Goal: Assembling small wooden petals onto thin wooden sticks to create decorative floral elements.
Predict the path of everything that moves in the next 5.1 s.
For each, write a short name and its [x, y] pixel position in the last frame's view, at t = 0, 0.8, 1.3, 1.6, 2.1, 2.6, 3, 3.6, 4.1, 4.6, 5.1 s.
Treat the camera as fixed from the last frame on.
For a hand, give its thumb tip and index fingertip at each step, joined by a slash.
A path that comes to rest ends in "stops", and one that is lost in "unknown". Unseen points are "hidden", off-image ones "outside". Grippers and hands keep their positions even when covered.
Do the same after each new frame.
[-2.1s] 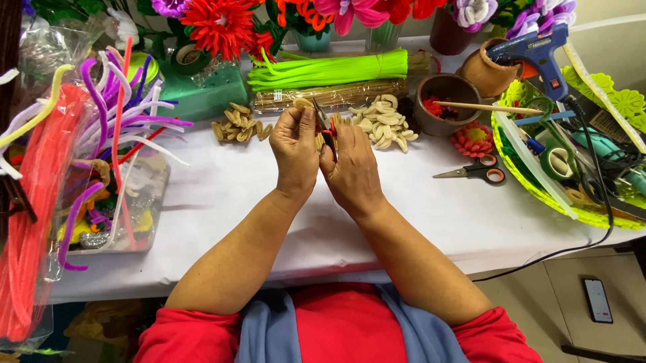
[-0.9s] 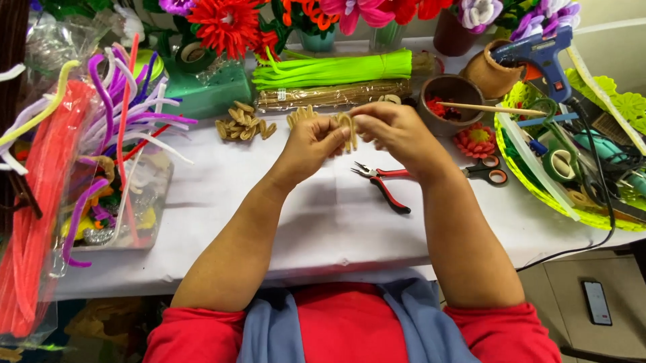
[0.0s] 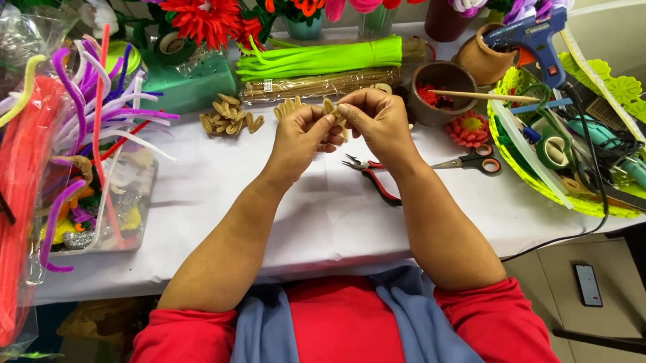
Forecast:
right hand: [338, 106]/[340, 102] [336, 106]/[340, 110] [336, 107]/[339, 110] [337, 108]/[338, 111] [336, 112]/[338, 115] [333, 116]/[334, 120] [329, 115]/[324, 115] [329, 113]/[334, 117] [341, 122]/[340, 120] [339, 114]/[339, 118] [333, 114]/[336, 102]

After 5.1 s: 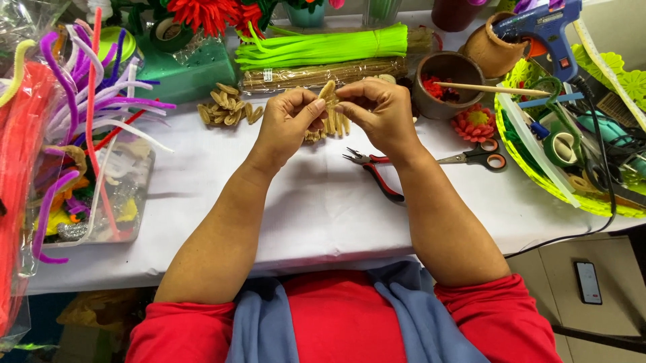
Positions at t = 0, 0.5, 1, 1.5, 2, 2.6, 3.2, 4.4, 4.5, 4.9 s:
tan looped petal: [327, 93] [328, 91] [330, 94] [337, 104] [335, 103] [343, 99] [336, 99] [325, 95] stops
left hand: [324, 100]/[324, 110] [325, 99]/[327, 107] [327, 102]/[327, 109] [333, 112]/[332, 120] [328, 102]/[330, 110] [341, 113]/[345, 118] [336, 107]/[337, 111] [326, 97]/[324, 98] [324, 97]/[323, 98] [318, 92]/[322, 91]
right hand: [334, 105]/[338, 92] [334, 105]/[336, 101] [339, 105]/[341, 106] [345, 99]/[340, 89] [343, 101]/[341, 101] [344, 98]/[345, 92] [339, 96]/[340, 96] [324, 111]/[323, 107] [326, 109]/[323, 107] [329, 100]/[324, 102]

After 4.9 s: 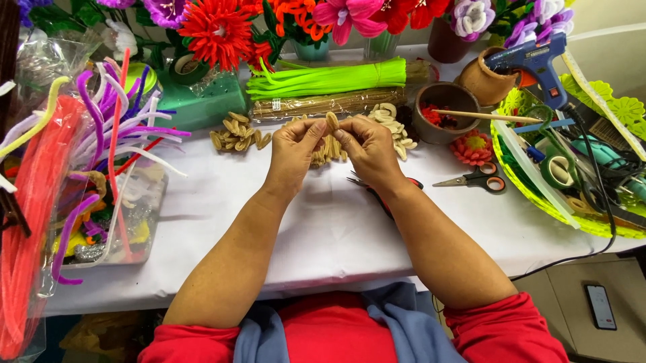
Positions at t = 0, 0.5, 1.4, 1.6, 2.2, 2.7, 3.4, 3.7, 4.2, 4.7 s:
tan looped petal: [332, 122] [327, 129] [330, 121] [294, 113] hidden hidden hidden hidden hidden hidden
left hand: [324, 121]/[327, 120] [323, 121]/[326, 133] [334, 125]/[333, 127] [299, 113]/[299, 112] [270, 112]/[264, 109] [333, 147]/[327, 132] [328, 145]/[325, 134] [327, 148]/[324, 133] [330, 145]/[321, 118] [319, 138]/[309, 120]
right hand: [334, 128]/[330, 130] [328, 136]/[326, 144] [336, 129]/[333, 135] [340, 130]/[335, 125] [354, 147]/[352, 142] [344, 156]/[342, 152] [346, 151]/[345, 149] [343, 154]/[344, 151] [348, 149]/[345, 149] [341, 151]/[345, 147]

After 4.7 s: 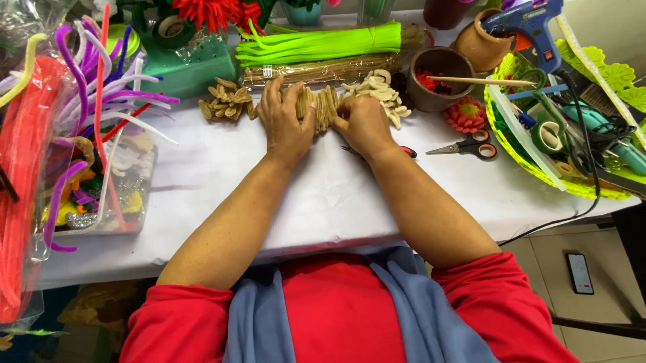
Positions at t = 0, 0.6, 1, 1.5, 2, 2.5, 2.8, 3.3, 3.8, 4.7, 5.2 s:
thin tan craft stem: hidden hidden [329, 88] [329, 105] [328, 91] [333, 95] [322, 80] [330, 85] [333, 77] [334, 65] [340, 70]
left hand: [313, 106]/[302, 86] [318, 108]/[301, 83] [311, 102]/[305, 80] [317, 112]/[317, 110] [318, 105]/[318, 105] [326, 115]/[326, 113] [319, 104]/[319, 105] [332, 113]/[329, 109] [330, 101]/[327, 98] [325, 94]/[320, 83] [325, 100]/[320, 83]
right hand: [335, 119]/[339, 115] [333, 120]/[334, 118] [343, 105]/[342, 104] [344, 94]/[339, 92] [337, 85]/[345, 71] [334, 89]/[343, 67] [330, 91]/[339, 82] [334, 92]/[339, 82] [339, 76]/[350, 64] [339, 76]/[331, 75] [343, 79]/[333, 83]

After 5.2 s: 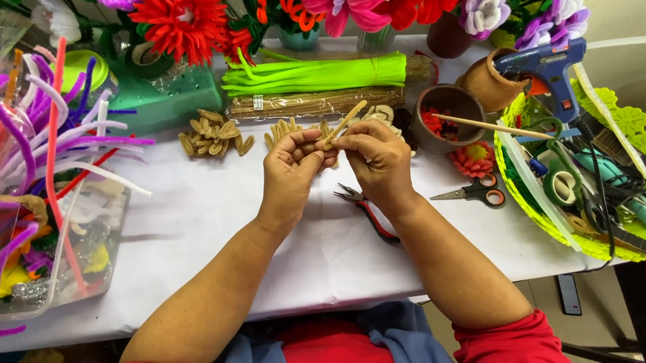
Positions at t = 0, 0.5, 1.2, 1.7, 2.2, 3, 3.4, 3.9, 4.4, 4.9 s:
thin tan craft stem: [342, 124] [346, 125] [357, 129] [342, 139] [334, 150] [330, 146] [338, 143] [327, 132] [331, 135] [340, 140]
left hand: [323, 153]/[319, 134] [326, 152]/[315, 131] [328, 148]/[334, 148] [332, 163]/[333, 165] [331, 164]/[329, 171] [326, 161]/[329, 165] [330, 173]/[329, 154] [316, 154]/[306, 117] [318, 157]/[303, 111] [317, 161]/[312, 116]
right hand: [346, 137]/[334, 144] [339, 144]/[339, 139] [338, 142]/[342, 144] [330, 164]/[335, 138] [326, 173]/[330, 140] [329, 175]/[331, 136] [330, 166]/[333, 129] [334, 157]/[341, 137] [329, 164]/[325, 159] [326, 157]/[330, 155]

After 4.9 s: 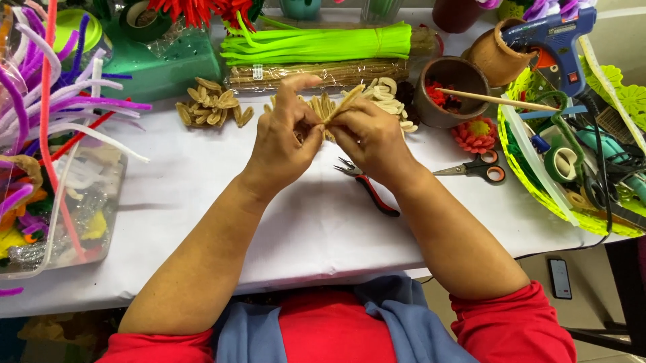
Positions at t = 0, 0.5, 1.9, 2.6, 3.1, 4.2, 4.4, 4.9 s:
thin tan craft stem: [342, 106] [353, 119] [338, 103] [342, 101] [333, 114] [349, 112] [353, 104] [325, 103]
left hand: [318, 129]/[314, 79] [330, 135]/[320, 77] [323, 129]/[304, 63] [324, 124]/[299, 63] [329, 116]/[329, 117] [334, 120]/[332, 126] [336, 121]/[336, 129] [317, 111]/[322, 119]
right hand: [328, 124]/[332, 122] [339, 137]/[335, 133] [339, 131]/[344, 122] [340, 126]/[348, 121] [341, 110]/[341, 107] [345, 109]/[348, 94] [355, 98]/[368, 85] [340, 108]/[338, 99]

